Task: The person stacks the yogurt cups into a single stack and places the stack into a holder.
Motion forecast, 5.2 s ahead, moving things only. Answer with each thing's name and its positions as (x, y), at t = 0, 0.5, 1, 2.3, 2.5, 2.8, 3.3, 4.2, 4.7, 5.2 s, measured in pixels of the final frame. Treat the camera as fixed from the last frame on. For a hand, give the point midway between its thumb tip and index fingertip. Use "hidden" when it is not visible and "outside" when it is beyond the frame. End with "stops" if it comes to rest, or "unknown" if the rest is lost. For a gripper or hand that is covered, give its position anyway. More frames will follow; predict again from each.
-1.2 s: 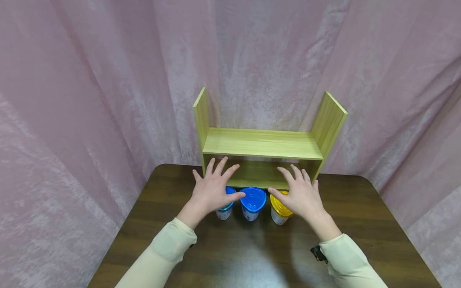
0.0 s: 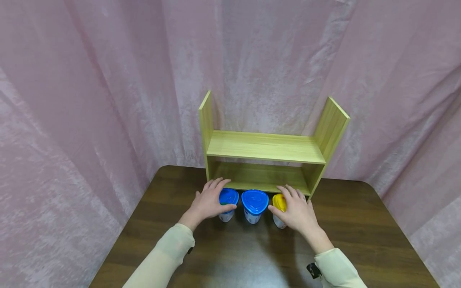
yogurt cup with yellow lid: (280, 210) (280, 210) (280, 210) (282, 208) (282, 208) (282, 208) (283, 207) (289, 198) (284, 183) (265, 176)
right hand: (271, 196) (272, 201) (275, 203) (278, 204) (278, 204) (279, 203) (280, 202) (286, 192) (280, 177) (263, 170)

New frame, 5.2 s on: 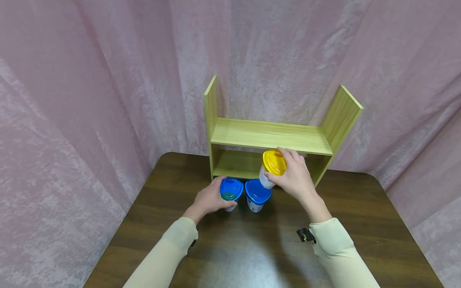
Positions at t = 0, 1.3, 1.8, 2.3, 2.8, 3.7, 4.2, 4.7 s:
yogurt cup with yellow lid: (272, 167) (237, 171) (232, 173) stops
right hand: (269, 161) (232, 164) (227, 166) (224, 167) (223, 168) (222, 168) (223, 167) (238, 165)

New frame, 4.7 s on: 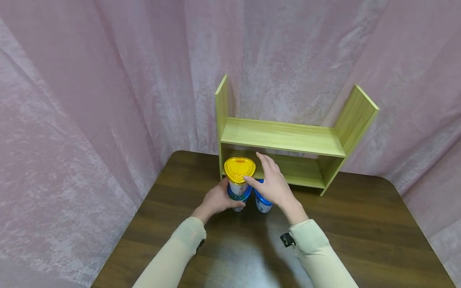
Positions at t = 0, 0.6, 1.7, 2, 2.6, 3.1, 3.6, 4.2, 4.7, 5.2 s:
yogurt cup with blue lid: (264, 199) (264, 199) (267, 196) (267, 195) (268, 195) (273, 194) (276, 190) (278, 187) (278, 184) (278, 179)
right hand: (248, 165) (260, 177) (266, 190) (266, 190) (268, 189) (272, 187) (274, 183) (276, 180) (276, 177) (276, 172)

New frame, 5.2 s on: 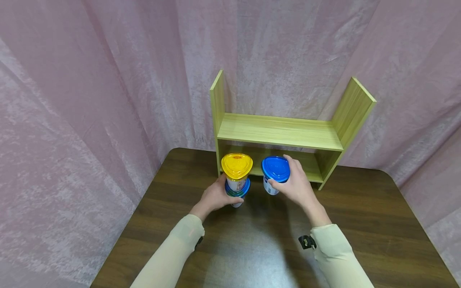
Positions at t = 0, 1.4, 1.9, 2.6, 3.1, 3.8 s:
yogurt cup with blue lid: (275, 174) (276, 166) (276, 162) (273, 156) (271, 150) (262, 139)
right hand: (273, 167) (275, 158) (274, 155) (272, 148) (270, 142) (262, 131)

